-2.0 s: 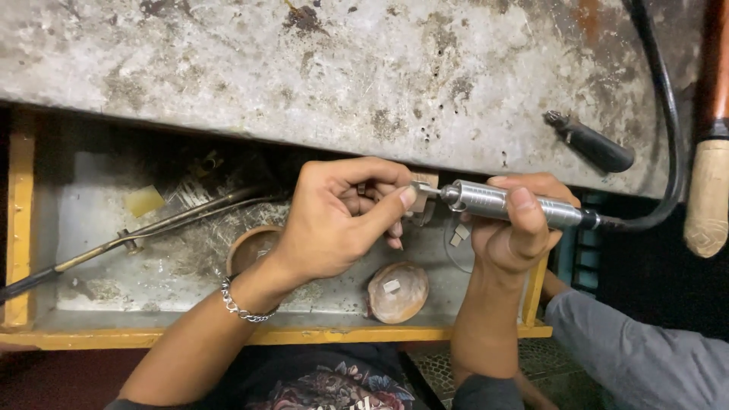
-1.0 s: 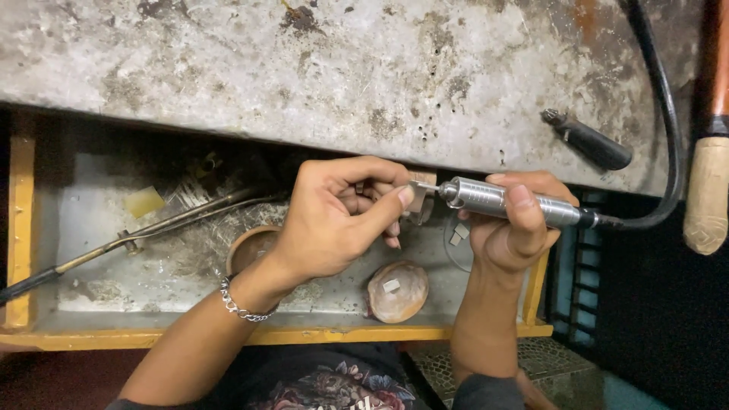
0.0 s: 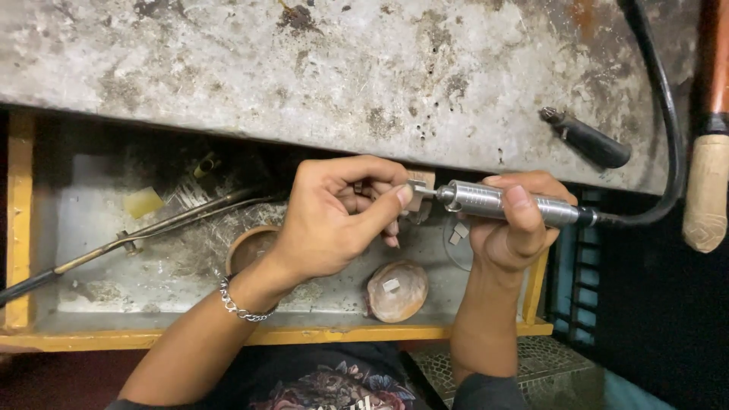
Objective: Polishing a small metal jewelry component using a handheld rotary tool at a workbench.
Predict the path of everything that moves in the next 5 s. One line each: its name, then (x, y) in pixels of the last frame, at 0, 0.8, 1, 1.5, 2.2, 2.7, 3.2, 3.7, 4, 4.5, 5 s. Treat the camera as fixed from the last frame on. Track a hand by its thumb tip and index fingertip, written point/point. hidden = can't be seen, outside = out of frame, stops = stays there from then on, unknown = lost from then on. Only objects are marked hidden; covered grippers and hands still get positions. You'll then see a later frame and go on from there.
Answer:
silver rotary tool handpiece: (511, 205) (519, 199) (525, 204) (544, 193) (507, 286) (499, 309) (503, 281) (485, 246) (479, 212) (530, 201) (523, 205)
small flat rectangular metal piece: (415, 196) (414, 195) (414, 195) (413, 222) (427, 289) (435, 344) (413, 289) (422, 258) (421, 227) (425, 186) (424, 191)
left hand: (410, 192)/(413, 195) (410, 192)/(411, 192) (409, 196)/(410, 191) (405, 229)/(403, 214) (417, 321)/(412, 288) (423, 385)/outside (394, 304)/(401, 280) (409, 278)/(413, 258) (415, 237)/(416, 218) (416, 189)/(420, 177) (418, 186)/(421, 172)
right hand: (512, 195)/(497, 188) (528, 186)/(502, 183) (542, 193)/(513, 187) (575, 223)/(563, 187) (455, 288)/(506, 267) (448, 309)/(494, 279) (471, 274)/(496, 264) (441, 245)/(478, 228) (437, 212)/(470, 189) (541, 197)/(518, 165) (528, 193)/(511, 184)

